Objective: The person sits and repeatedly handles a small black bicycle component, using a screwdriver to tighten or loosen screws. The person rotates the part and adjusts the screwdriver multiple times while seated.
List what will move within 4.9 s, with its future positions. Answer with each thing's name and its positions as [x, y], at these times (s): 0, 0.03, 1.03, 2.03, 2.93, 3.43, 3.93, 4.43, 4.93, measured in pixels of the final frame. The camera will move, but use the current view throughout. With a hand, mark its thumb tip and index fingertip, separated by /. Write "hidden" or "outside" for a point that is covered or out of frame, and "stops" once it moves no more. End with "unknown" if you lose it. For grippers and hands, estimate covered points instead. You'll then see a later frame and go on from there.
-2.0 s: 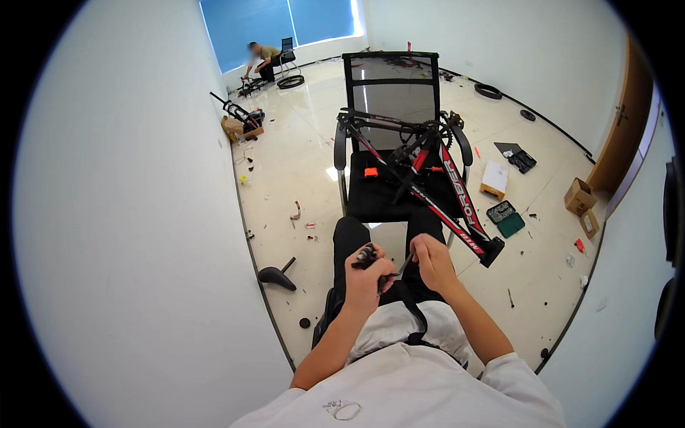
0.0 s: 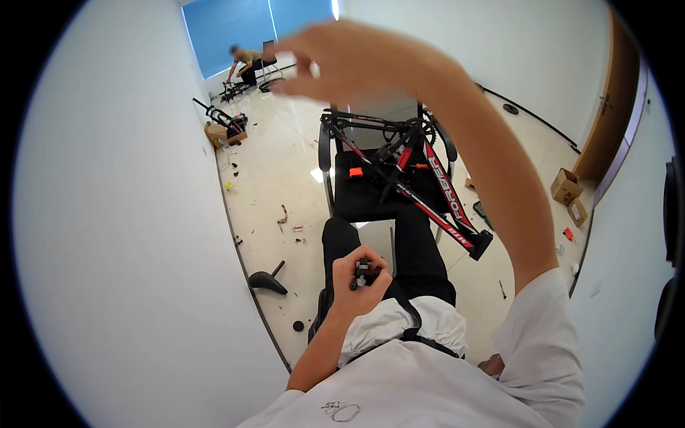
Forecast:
small black bicycle brake caliper: [364, 273] [361, 273] [403, 293] [399, 264] [399, 264] [388, 260] [399, 265] stops
L-shaped hex key: [392, 248] [389, 248] [425, 275] hidden hidden [418, 258] [424, 259] stops
left hand: [384, 270]/[374, 272] [382, 270]/[372, 272] [419, 287]/[412, 286] [422, 273]/[407, 254] [406, 261]/[405, 261] [391, 267]/[394, 258] [396, 258]/[406, 256] [392, 259]/[408, 254] [395, 264]/[408, 256]
right hand: [281, 89]/[275, 49] [300, 115]/[294, 78] [414, 219]/[433, 232] [416, 216]/[438, 228] [414, 221]/[434, 231] [415, 204]/[433, 215] [425, 205]/[440, 218] [423, 203]/[434, 217] [423, 206]/[434, 221]

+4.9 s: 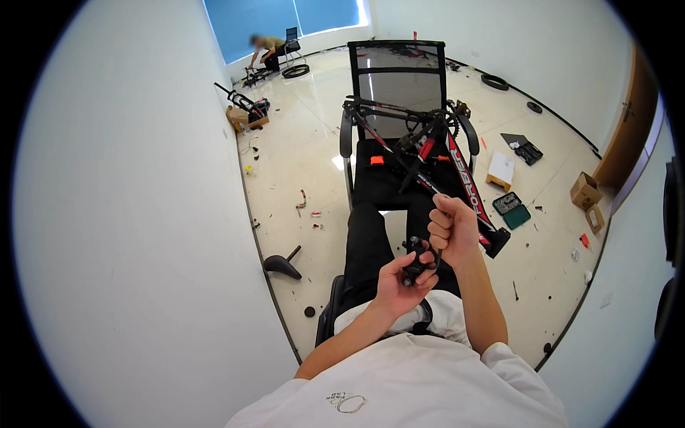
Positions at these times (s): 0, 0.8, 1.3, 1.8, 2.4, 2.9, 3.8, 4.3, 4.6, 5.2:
small black bicycle brake caliper: [414, 262] [414, 257] [409, 254] [374, 239] [368, 243] [370, 242] [375, 245] [395, 258] [411, 275] [421, 292]
L-shaped hex key: [438, 255] [436, 257] [432, 254] [404, 237] [398, 246] [398, 251] [405, 243] [427, 247] [439, 269] hidden
left hand: [411, 255]/[424, 247] [427, 256]/[424, 252] [422, 265]/[420, 262] [379, 238]/[389, 237] [372, 238]/[382, 237] [374, 237]/[381, 237] [377, 228]/[385, 238] [408, 246]/[410, 256] [427, 268]/[424, 274] [442, 287]/[434, 284]
right hand: [442, 197]/[452, 213] [440, 200]/[452, 215] [438, 198]/[448, 216] [429, 219]/[421, 229] [403, 250]/[411, 255] [399, 257]/[403, 278] [417, 254]/[418, 255] [445, 228]/[442, 235] [444, 227]/[449, 239] [437, 232]/[453, 244]

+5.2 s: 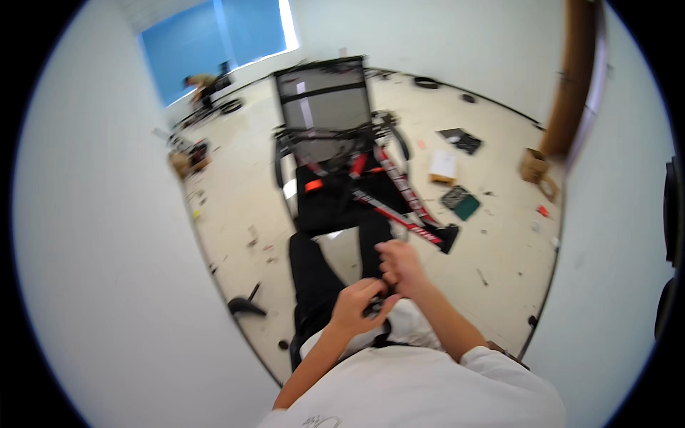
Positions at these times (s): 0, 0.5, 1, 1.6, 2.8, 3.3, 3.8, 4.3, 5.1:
small black bicycle brake caliper: [374, 306] [364, 295] [360, 291] [355, 287] [340, 286] [342, 286] [343, 284] [365, 295] [341, 287]
L-shaped hex key: hidden hidden hidden hidden [374, 273] [380, 282] [385, 289] [388, 294] [381, 280]
left hand: [393, 297]/[384, 296] [381, 284]/[375, 299] [378, 283]/[375, 296] [365, 274]/[370, 290] [350, 265]/[357, 289] [342, 263]/[349, 284] [355, 266]/[360, 286] [381, 287]/[376, 300] [350, 267]/[356, 292]
right hand: [378, 245]/[396, 253] [370, 253]/[390, 263] [349, 289]/[369, 296] [334, 248]/[357, 266] [390, 248]/[378, 238] [349, 296]/[367, 279] [369, 268]/[375, 256] [387, 246]/[398, 260] [361, 293]/[359, 285]

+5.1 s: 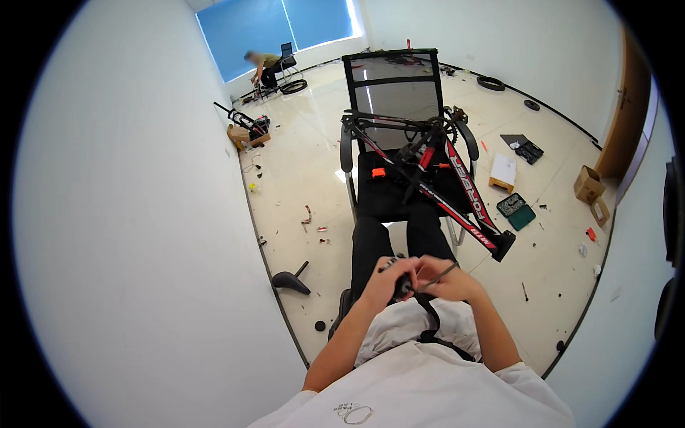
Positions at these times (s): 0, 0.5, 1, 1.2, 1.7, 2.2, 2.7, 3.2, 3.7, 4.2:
small black bicycle brake caliper: [399, 278] [396, 278] [385, 270] [384, 269] [374, 261] [389, 264] [375, 257] [363, 251] [365, 250] [404, 262]
L-shaped hex key: [438, 276] [404, 323] [411, 278] [418, 273] [420, 259] [421, 246] [409, 259] [392, 276] [402, 276] hidden
left hand: [411, 259]/[413, 285] [405, 258]/[406, 275] [387, 245]/[397, 266] [392, 246]/[400, 272] [377, 238]/[387, 257] [398, 262]/[402, 262] [385, 250]/[394, 253] [382, 246]/[379, 247] [384, 248]/[380, 251] [417, 262]/[415, 268]
right hand: [416, 287]/[415, 278] [392, 304]/[397, 256] [413, 294]/[418, 289] [420, 261]/[427, 261] [393, 292]/[399, 237] [414, 229]/[424, 232] [374, 292]/[351, 250] [403, 308]/[372, 310] [412, 299]/[389, 320] [415, 243]/[405, 247]

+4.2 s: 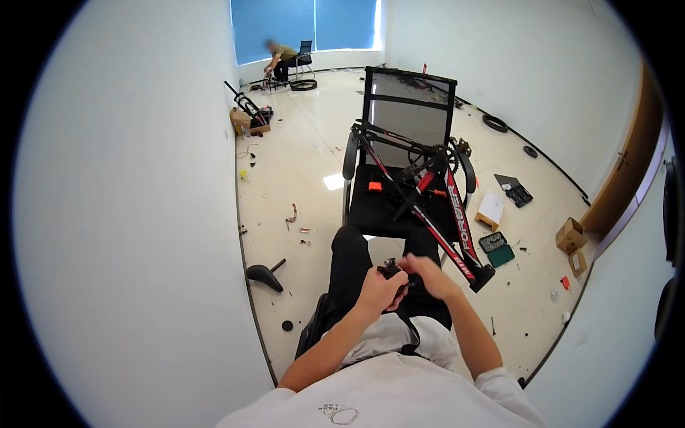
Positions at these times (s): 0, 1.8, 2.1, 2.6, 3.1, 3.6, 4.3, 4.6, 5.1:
small black bicycle brake caliper: [393, 276] [384, 286] [387, 281] [389, 287] [398, 306] [380, 282] [401, 298] [376, 281] [377, 281]
L-shaped hex key: hidden hidden hidden hidden [429, 279] [426, 284] [422, 291] [395, 289] [393, 283]
left hand: [406, 278]/[403, 283] [398, 264]/[395, 276] [401, 268]/[397, 280] [402, 272]/[399, 286] [414, 288]/[404, 308] [391, 260]/[388, 277] [414, 284]/[411, 299] [385, 263]/[385, 278] [376, 253]/[381, 265]
right hand: [407, 259]/[395, 262] [394, 288]/[394, 284] [389, 294]/[398, 294] [390, 290]/[412, 293] [432, 235]/[441, 249] [344, 354]/[361, 343] [393, 232]/[404, 237] [395, 274]/[388, 301] [397, 286]/[408, 292]

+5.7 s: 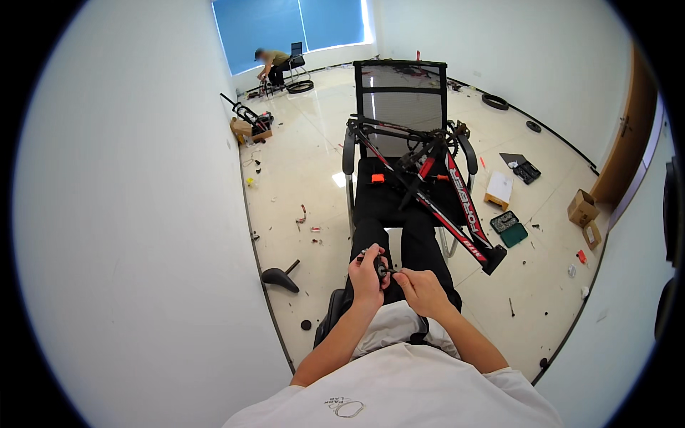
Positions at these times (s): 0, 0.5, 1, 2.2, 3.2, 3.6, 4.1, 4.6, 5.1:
small black bicycle brake caliper: [376, 265] [391, 274] [402, 284] [401, 279] [373, 260] [363, 252] [370, 262] [398, 257] [380, 260]
L-shaped hex key: [393, 272] [425, 274] [427, 288] [417, 270] [401, 263] [401, 255] [406, 263] [406, 275] [406, 287]
left hand: [374, 245]/[379, 253] [384, 246]/[395, 265] [400, 261]/[409, 281] [411, 260]/[411, 276] [382, 243]/[379, 250] [370, 246]/[365, 244] [380, 255]/[376, 252] [412, 266]/[411, 266] [392, 255]/[390, 255]
right hand: [396, 277]/[401, 283] [432, 247]/[437, 262] [444, 242]/[454, 261] [406, 245]/[403, 235] [393, 272]/[404, 221] [426, 278]/[424, 263] [423, 273]/[423, 256] [407, 288]/[395, 247] [405, 306]/[396, 310]

